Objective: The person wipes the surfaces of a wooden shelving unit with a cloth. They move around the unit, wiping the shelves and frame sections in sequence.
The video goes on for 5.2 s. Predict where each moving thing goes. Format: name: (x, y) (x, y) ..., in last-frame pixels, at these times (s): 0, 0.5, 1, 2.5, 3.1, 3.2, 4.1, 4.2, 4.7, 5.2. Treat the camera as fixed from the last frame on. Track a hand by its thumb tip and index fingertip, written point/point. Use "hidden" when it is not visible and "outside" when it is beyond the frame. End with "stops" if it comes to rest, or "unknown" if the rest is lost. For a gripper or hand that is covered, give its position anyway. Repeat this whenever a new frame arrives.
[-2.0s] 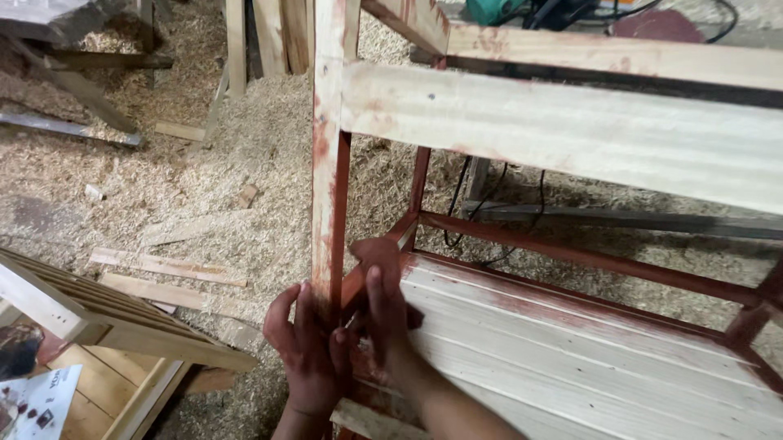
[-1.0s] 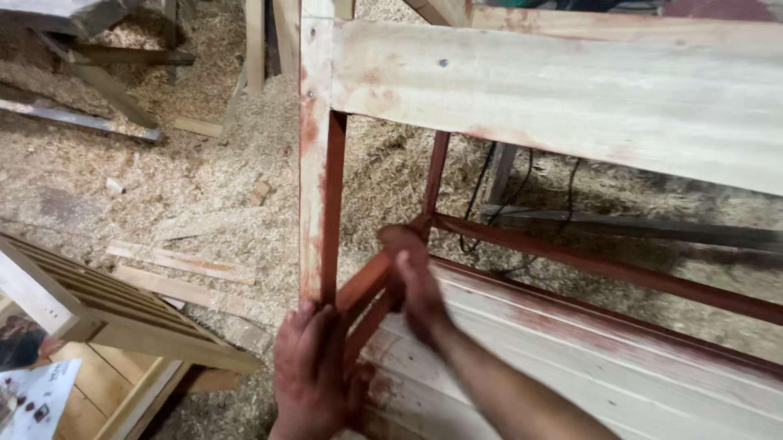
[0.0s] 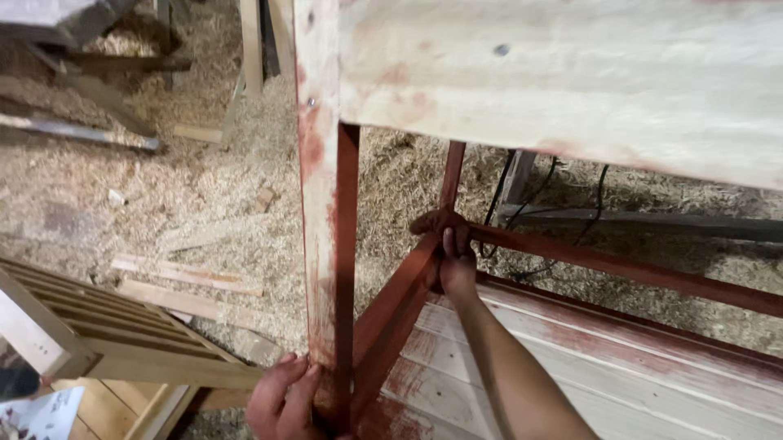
red-stained wiping cloth: (438, 227) (440, 230) (529, 282) (463, 264) (448, 243) (452, 245) outside outside outside (464, 273)
left hand: (337, 409)/(311, 367) (349, 412)/(312, 364) (351, 399)/(309, 362) (362, 400)/(311, 368) (345, 384)/(317, 357) (350, 394)/(317, 361) outside outside/(376, 426) (620, 425)/(583, 371) (471, 256)/(444, 236)
right hand: (451, 224)/(443, 228) (450, 239)/(446, 238) (563, 260)/(550, 250) (453, 231)/(455, 232) (440, 231)/(437, 231) (440, 243)/(440, 233) outside outside outside/(781, 391) (691, 423)/(712, 354)

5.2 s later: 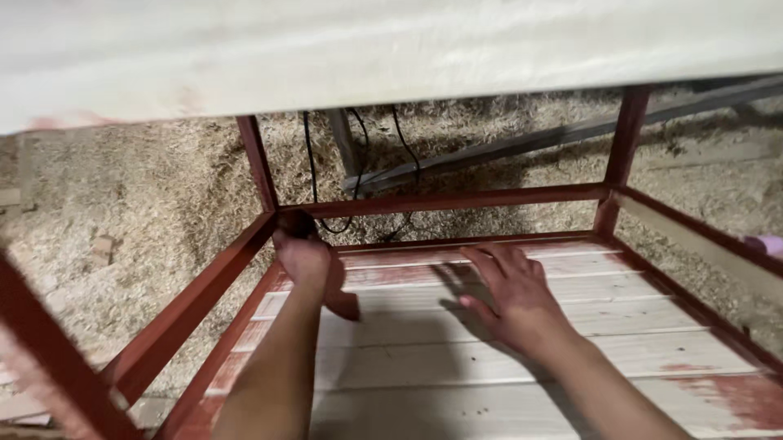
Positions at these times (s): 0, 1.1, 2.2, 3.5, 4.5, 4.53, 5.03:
red-stained wiping cloth: (308, 251) (289, 232) (467, 207) (378, 222) (588, 218) (587, 216) (639, 273)
left hand: (309, 233)/(278, 223) (291, 227)/(272, 213) (470, 215)/(464, 196) (355, 242)/(381, 212) (590, 205)/(578, 195) (591, 204)/(578, 194) (645, 255)/(648, 223)
right hand: (462, 301)/(465, 245) (483, 307)/(474, 263) (634, 352)/(641, 314) (669, 338)/(672, 331) (719, 422)/(724, 386) (719, 421)/(724, 385) (739, 417)/(748, 393)

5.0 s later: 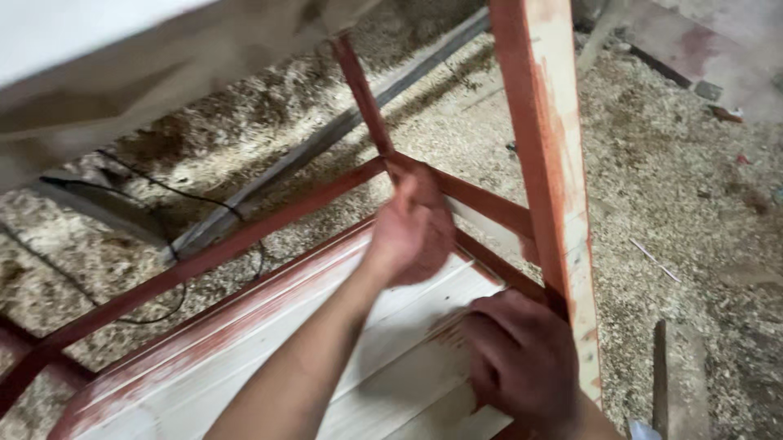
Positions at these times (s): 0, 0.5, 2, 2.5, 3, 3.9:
red-stained wiping cloth: (426, 226) (386, 267) (513, 284) (429, 238) (384, 204) (477, 276)
left hand: (421, 209)/(414, 178) (384, 248)/(392, 235) (531, 266)/(493, 223) (425, 194)/(402, 184) (379, 174)/(374, 165) (497, 257)/(466, 203)
right hand: (478, 339)/(468, 319) (484, 348)/(473, 320) (522, 415)/(512, 404) (476, 355)/(455, 323) (474, 362)/(463, 326) (502, 359)/(487, 349)

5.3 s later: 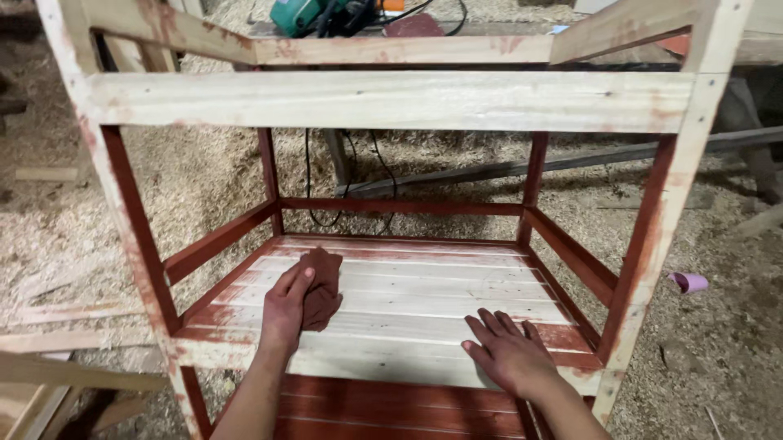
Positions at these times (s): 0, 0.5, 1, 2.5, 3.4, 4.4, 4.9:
red-stained wiping cloth: (318, 288) (318, 289) (299, 258) hidden hidden (288, 157) (279, 176)
wooden shelving unit: (398, 251) (398, 251) (398, 251) (392, 223) (371, 155) (352, 146) (354, 166)
left hand: (309, 269)/(314, 262) (301, 271)/(307, 268) (251, 225)/(292, 227) (228, 160)/(270, 155) (255, 89)/(284, 104) (225, 88)/(250, 95) (229, 106)/(271, 132)
right hand: (466, 345)/(473, 317) (469, 344)/(473, 315) (436, 237)/(436, 235) (568, 171)/(526, 149) (497, 133)/(459, 132) (516, 96)/(497, 87) (500, 111)/(486, 130)

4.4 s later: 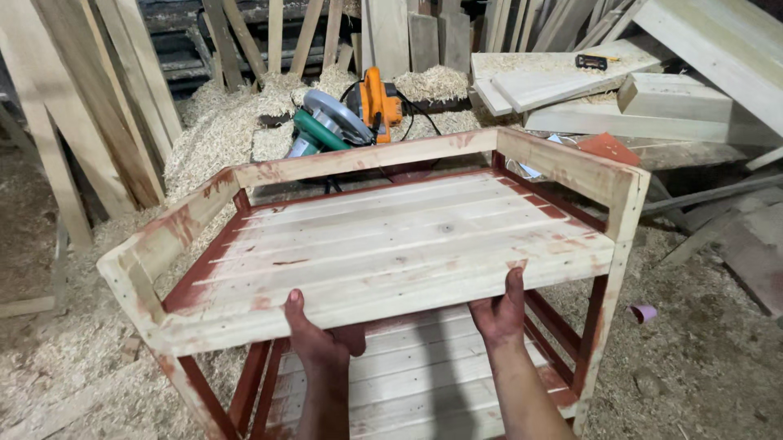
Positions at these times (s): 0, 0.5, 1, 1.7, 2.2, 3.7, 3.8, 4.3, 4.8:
red-stained wiping cloth: (349, 339) (331, 341) (348, 387) (353, 399) (371, 379) (433, 321) (442, 327) (428, 338) (413, 355)
wooden shelving unit: (398, 318) (401, 331) (433, 346) stops
left hand: (294, 297)/(302, 282) (287, 298)/(314, 297) (376, 395)/(344, 374) (353, 386)/(335, 376) (367, 368)/(353, 358) (428, 313)/(430, 305) (428, 310)/(434, 306) (423, 335)/(414, 315) (388, 334)/(375, 334)
right hand: (521, 273)/(497, 245) (504, 267)/(486, 263) (458, 387)/(462, 365) (467, 385)/(474, 373) (471, 384)/(478, 378) (471, 377)/(482, 359) (450, 372)/(465, 345) (435, 368)/(447, 333) (426, 346)/(424, 345)

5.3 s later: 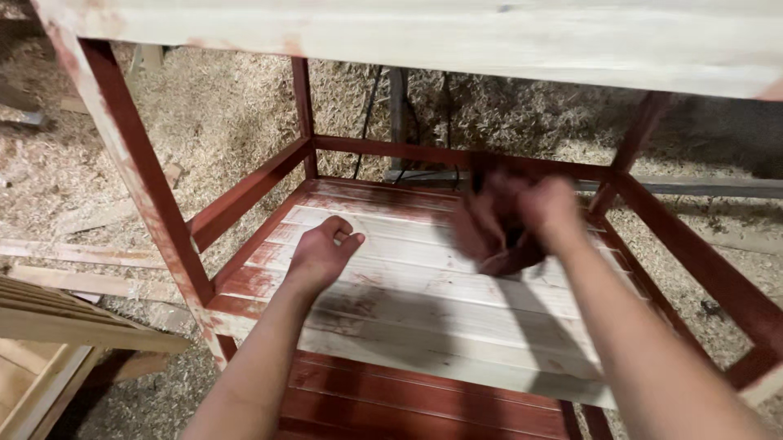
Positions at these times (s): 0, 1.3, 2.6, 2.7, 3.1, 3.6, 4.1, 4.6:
red-stained wiping cloth: (495, 222) (467, 235) (532, 277) (483, 291) (433, 280) (428, 277) (474, 222) (476, 227)
left hand: (363, 239)/(348, 235) (357, 258)/(349, 245) (354, 256)/(347, 245) (355, 256)/(348, 245) (353, 254)/(346, 246) (351, 253)/(344, 245) (349, 253)/(342, 247) (346, 257)/(341, 251)
right hand: (493, 184)/(510, 197) (491, 250)/(479, 239) (552, 212)/(529, 222) (507, 230)/(493, 239) (432, 268)/(408, 249) (416, 271)/(387, 248) (469, 183)/(468, 186) (446, 210)/(458, 202)

